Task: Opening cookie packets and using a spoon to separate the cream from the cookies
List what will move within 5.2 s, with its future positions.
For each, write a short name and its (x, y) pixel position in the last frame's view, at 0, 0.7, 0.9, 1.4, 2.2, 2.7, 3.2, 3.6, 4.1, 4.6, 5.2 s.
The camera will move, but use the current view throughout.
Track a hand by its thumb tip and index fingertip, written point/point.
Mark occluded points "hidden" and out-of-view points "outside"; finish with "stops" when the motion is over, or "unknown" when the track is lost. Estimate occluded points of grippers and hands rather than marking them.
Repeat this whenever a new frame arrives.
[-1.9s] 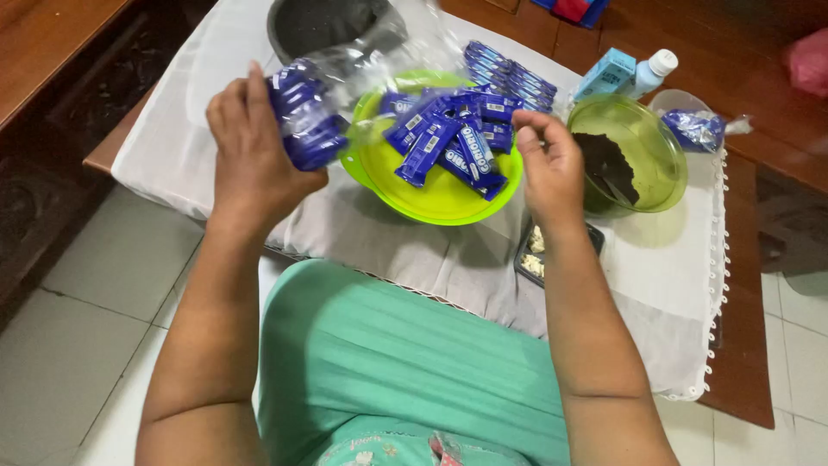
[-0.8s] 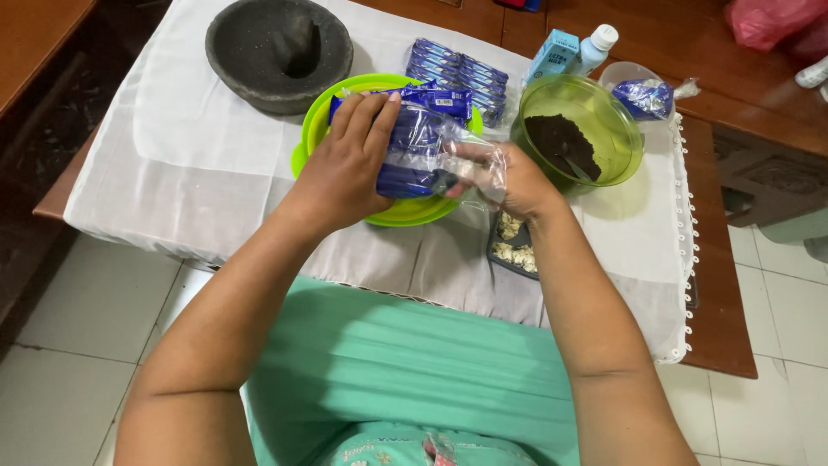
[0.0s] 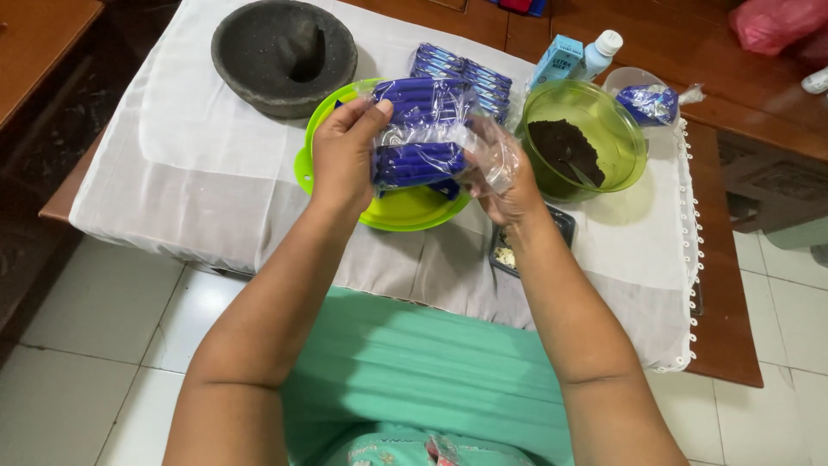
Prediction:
clear plastic bag: (433, 136) (424, 136) (424, 144) (371, 122) (198, 142) (243, 132) (286, 122) (286, 130) (287, 141) stops
strip of blue cookie packets: (420, 132) (413, 130) (419, 141) (434, 143) (423, 158) (422, 161) (425, 160) (429, 159) (442, 163) (447, 167) (520, 188)
left hand: (381, 110)/(381, 106) (346, 94)/(353, 106) (361, 97)/(360, 110) (250, 65)/(257, 90) (105, 165)/(82, 153) (228, 168)/(187, 139) (301, 151)/(309, 124) (357, 186)/(348, 129) (395, 215)/(446, 135) (399, 192)/(433, 152) (464, 206)/(500, 175)
right hand: (470, 151)/(467, 117) (455, 162)/(459, 116) (456, 173)/(457, 140) (509, 176)/(499, 145) (533, 156)/(525, 142) (525, 154)/(522, 139) (525, 154)/(521, 140) (525, 156)/(523, 135) (518, 160)/(516, 141) (510, 159)/(512, 141) (602, 161)/(590, 135)

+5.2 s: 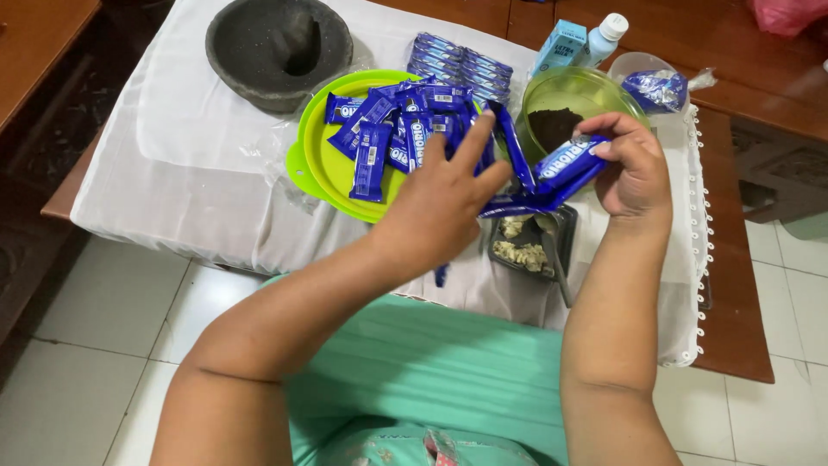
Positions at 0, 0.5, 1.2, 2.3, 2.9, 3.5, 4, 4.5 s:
strip of blue cookie packets: (515, 181) (507, 198) (485, 190) (491, 174) (506, 176) (500, 176) (505, 172) (508, 175)
left hand: (457, 201)/(493, 169) (491, 218)/(502, 212) (433, 251)/(452, 245) (443, 195)/(476, 183) (477, 188)/(490, 188) (396, 131)/(406, 122) (493, 204)/(492, 187) (484, 191)/(495, 193)
right hand: (600, 152)/(587, 124) (528, 175)/(523, 162) (503, 167)/(504, 149) (480, 199)/(484, 191) (497, 192)/(490, 193) (505, 185)/(500, 189) (494, 196)/(507, 185) (482, 207)/(500, 165)

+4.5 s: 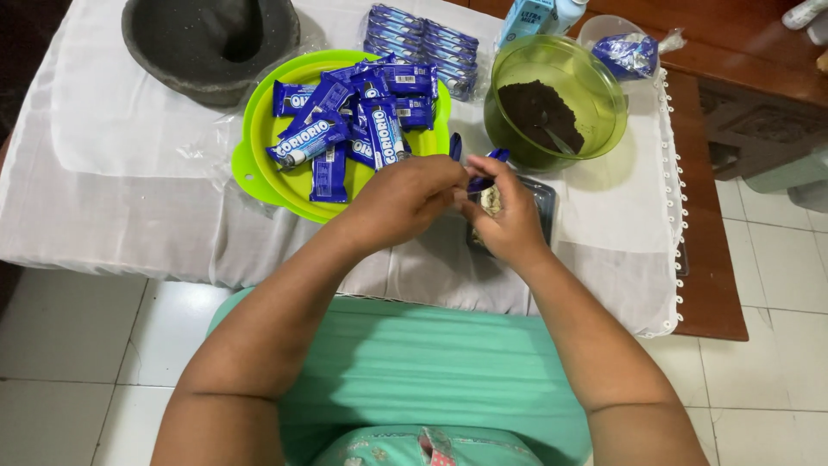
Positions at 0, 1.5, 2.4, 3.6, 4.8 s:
strip of blue cookie packets: (479, 171) (454, 172) (455, 180) (464, 223) (455, 182)
left hand: (453, 193)/(465, 194) (432, 193)/(446, 188) (443, 192)/(454, 187) (457, 192)/(454, 192) (441, 214)/(431, 206)
right hand: (453, 205)/(470, 159) (451, 194)/(456, 198) (463, 184)/(463, 192) (491, 176)/(479, 152) (459, 220)/(461, 197)

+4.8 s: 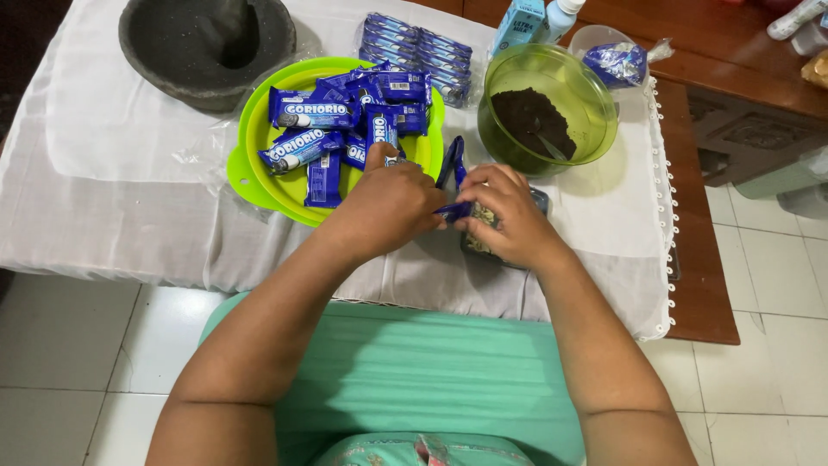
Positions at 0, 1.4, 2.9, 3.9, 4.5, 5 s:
strip of blue cookie packets: (454, 188) (471, 179) (454, 183) (463, 181) (473, 181) (471, 182)
left hand: (440, 220)/(430, 211) (394, 145)/(405, 146) (418, 182)/(431, 167) (447, 195)/(456, 198) (385, 143)/(399, 142) (380, 164)/(381, 147)
right hand: (457, 225)/(460, 202) (492, 187)/(485, 189) (472, 189)/(476, 179) (459, 202)/(463, 203) (502, 179)/(496, 185) (501, 180)/(494, 186)

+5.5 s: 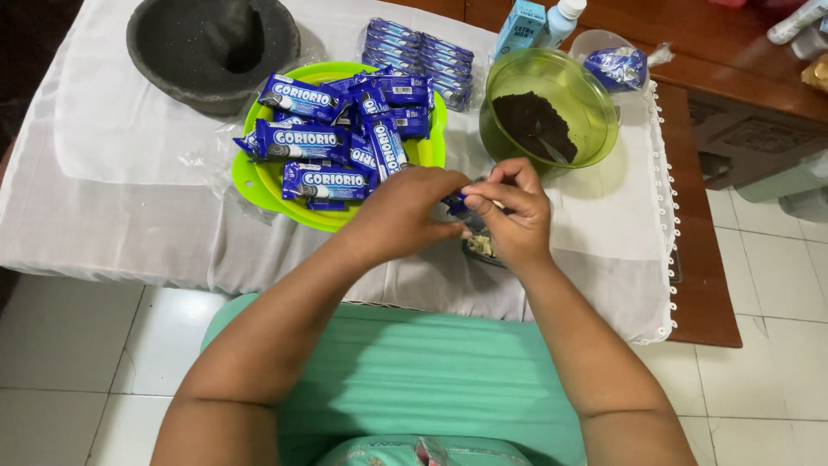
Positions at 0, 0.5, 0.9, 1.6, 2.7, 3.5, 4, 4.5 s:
strip of blue cookie packets: (457, 201) (446, 180) (453, 189) (465, 188) (467, 191) (443, 187) (454, 207) (466, 188)
left hand: (458, 233)/(470, 190) (434, 190)/(441, 163) (403, 212)/(437, 169) (447, 206)/(451, 203) (468, 230)/(480, 163) (412, 187)/(426, 140) (446, 196)/(447, 194) (398, 141)/(404, 145)
right hand: (466, 197)/(465, 189) (460, 213)/(465, 192) (461, 201)/(459, 195) (464, 198)/(460, 197) (476, 190)/(475, 182) (462, 195)/(466, 188) (458, 196)/(454, 203) (492, 179)/(488, 182)

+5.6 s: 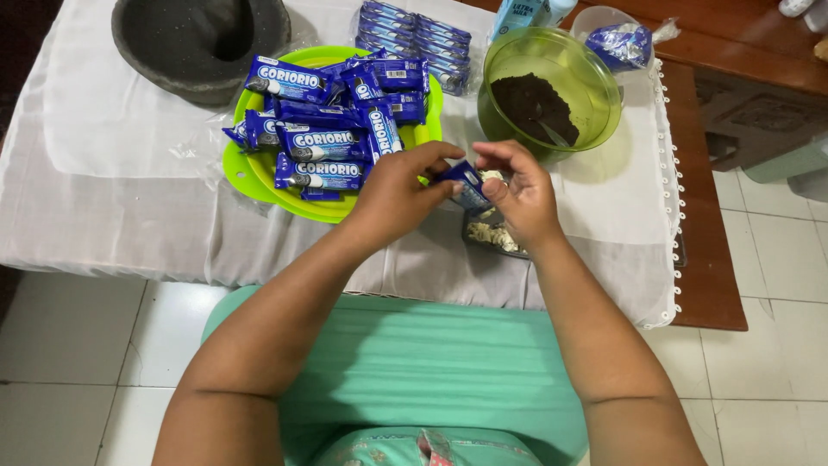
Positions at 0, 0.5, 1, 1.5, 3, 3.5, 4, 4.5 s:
strip of blue cookie packets: (466, 184) (446, 159) (457, 185) (455, 191) (447, 194) (453, 191) (453, 200) (473, 209)
left hand: (453, 191)/(459, 157) (405, 133)/(403, 108) (433, 189)/(441, 175) (447, 176)/(449, 178) (420, 150)/(420, 142) (407, 155)/(427, 95) (452, 186)/(445, 178) (394, 119)/(394, 123)
right hand: (476, 182)/(474, 144) (463, 187)/(476, 178) (454, 202)/(455, 181) (456, 182)/(458, 188) (458, 189)/(459, 176) (464, 186)/(458, 173) (454, 190)/(451, 188) (484, 176)/(477, 179)

